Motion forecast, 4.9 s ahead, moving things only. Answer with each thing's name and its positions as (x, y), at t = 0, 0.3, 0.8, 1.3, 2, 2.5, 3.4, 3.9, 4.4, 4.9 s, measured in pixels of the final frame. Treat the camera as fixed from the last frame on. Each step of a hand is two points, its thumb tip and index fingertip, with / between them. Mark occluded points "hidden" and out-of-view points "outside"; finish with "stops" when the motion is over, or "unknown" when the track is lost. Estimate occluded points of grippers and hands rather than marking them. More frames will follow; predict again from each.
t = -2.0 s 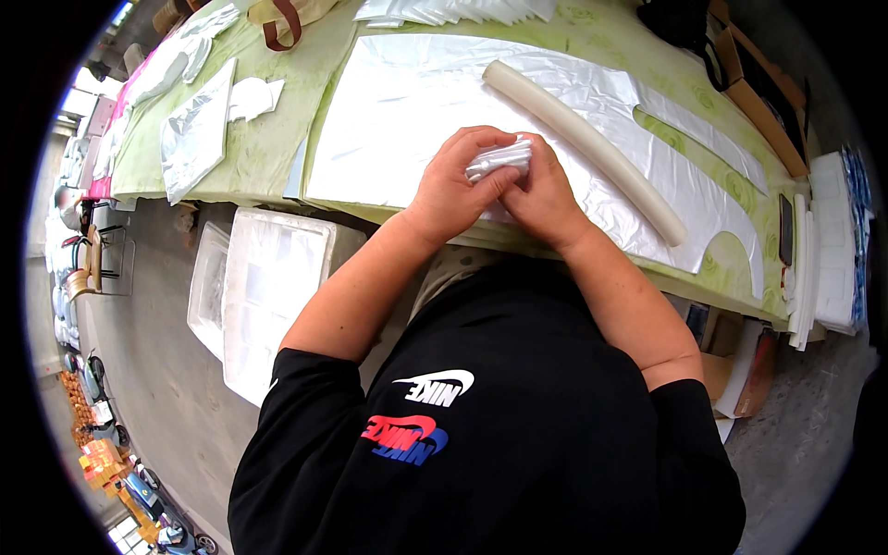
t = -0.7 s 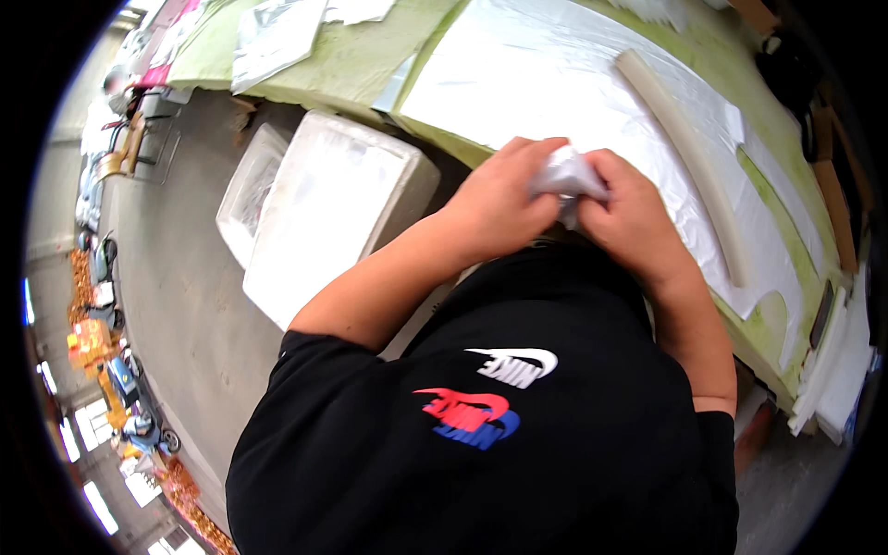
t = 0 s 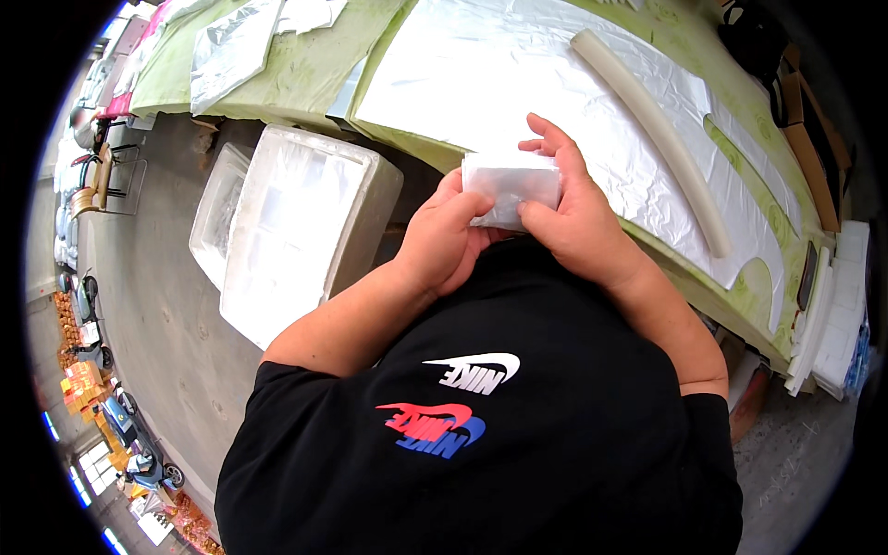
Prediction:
stack of folded white plastic packets: (511, 187) (509, 226) (517, 232) (283, 184) (317, 198) (320, 184) (332, 185) hidden hidden hidden
left hand: (486, 199)/(501, 163) (492, 245)/(493, 198) (503, 245)/(509, 205) (267, 187)/(273, 176) (306, 181)/(307, 182) (318, 174)/(313, 158) (353, 191)/(356, 178) (315, 146)/(310, 124) outside outside
right hand: (530, 204)/(529, 125) (534, 240)/(519, 162) (545, 241)/(521, 213) (552, 233)/(530, 192) (550, 228)/(532, 200) (548, 230)/(530, 203) (545, 228)/(527, 204) (530, 230)/(514, 208) (606, 171)/(595, 143) (627, 15)/outside

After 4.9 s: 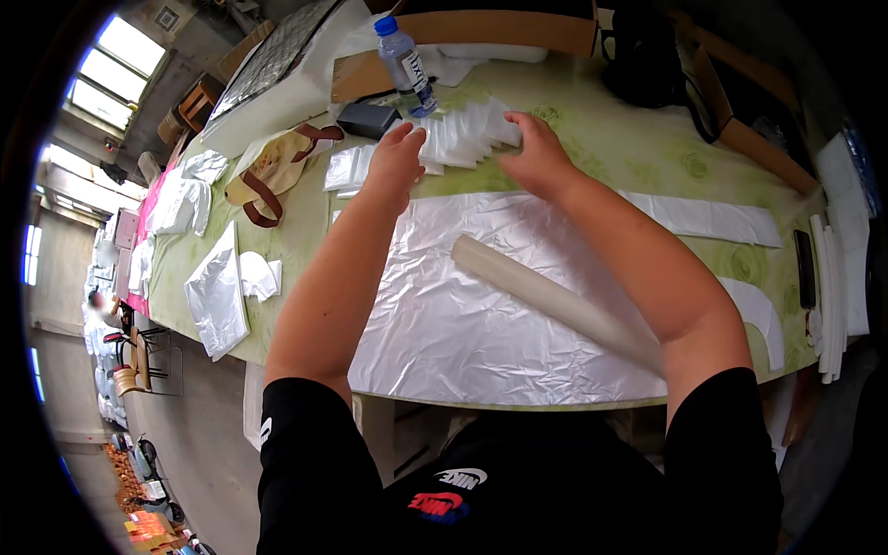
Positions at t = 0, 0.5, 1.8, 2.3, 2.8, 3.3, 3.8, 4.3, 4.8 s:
stack of folded white plastic packets: (475, 132) (478, 131) (482, 344) (470, 371) (317, 419) (302, 394) (301, 404) stops
left hand: (422, 131)/(411, 127) (489, 116)/(459, 118) (483, 372)/(440, 298) (471, 388)/(443, 331) (313, 418)/(319, 396) (298, 387)/(294, 373) (318, 399)/(309, 384) (329, 402)/(307, 381) (291, 411)/(282, 405)
right hand: (503, 157)/(508, 115) (494, 165)/(491, 131) (490, 366)/(502, 290) (486, 384)/(490, 309) (444, 446)/(425, 385) (455, 446)/(433, 399) (456, 444)/(432, 405) (457, 444)/(435, 412) (460, 443)/(439, 414)

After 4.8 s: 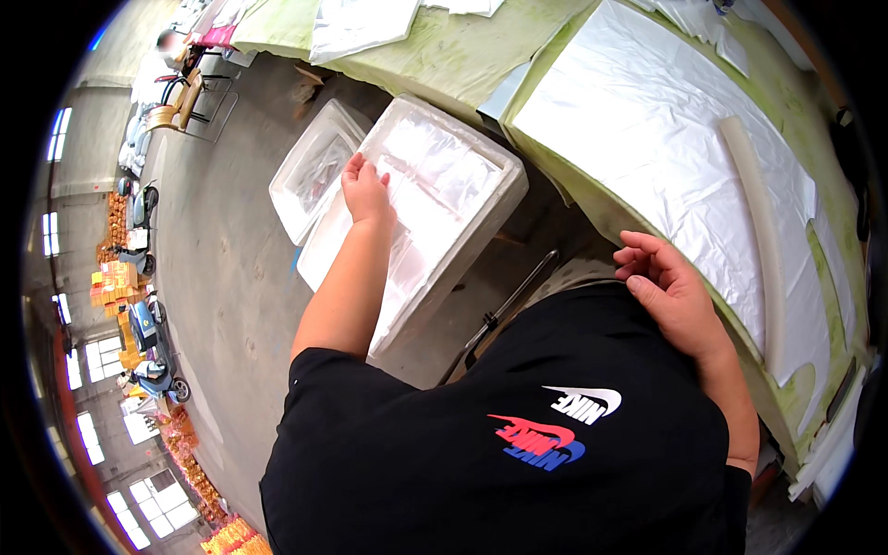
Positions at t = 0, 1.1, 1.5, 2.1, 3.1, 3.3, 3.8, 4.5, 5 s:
stack of folded white plastic packets: (701, 19) (701, 19) (701, 19) (686, 20) (687, 23) (694, 28) (740, 51) (689, 182) (704, 193)
left hand: (375, 158)/(366, 148) (414, 167)/(400, 146) (466, 67)/(451, 40) outside outside (716, 26)/outside (724, 64)/outside (668, 207)/(680, 98) (690, 216)/(688, 148)
right hand: (631, 284)/(622, 239) (628, 291)/(620, 250) (682, 267)/(678, 225) (727, 72)/(728, 48) (705, 45)/(707, 38) (700, 49)/(702, 40) (740, 76)/(741, 51) (666, 212)/(724, 152) (675, 218)/(737, 161)

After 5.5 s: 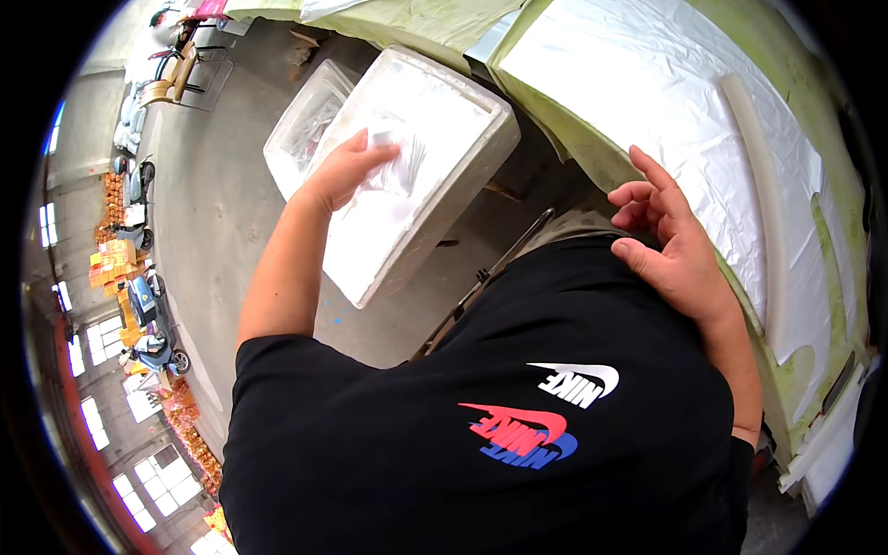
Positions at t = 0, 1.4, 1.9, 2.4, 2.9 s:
left hand: (401, 148)/(407, 141) (458, 49)/(451, 28) outside outside outside
right hand: (616, 250)/(629, 152) (622, 239)/(616, 182) (642, 234)/(636, 184) (647, 225)/(639, 177) (651, 228)/(645, 179)

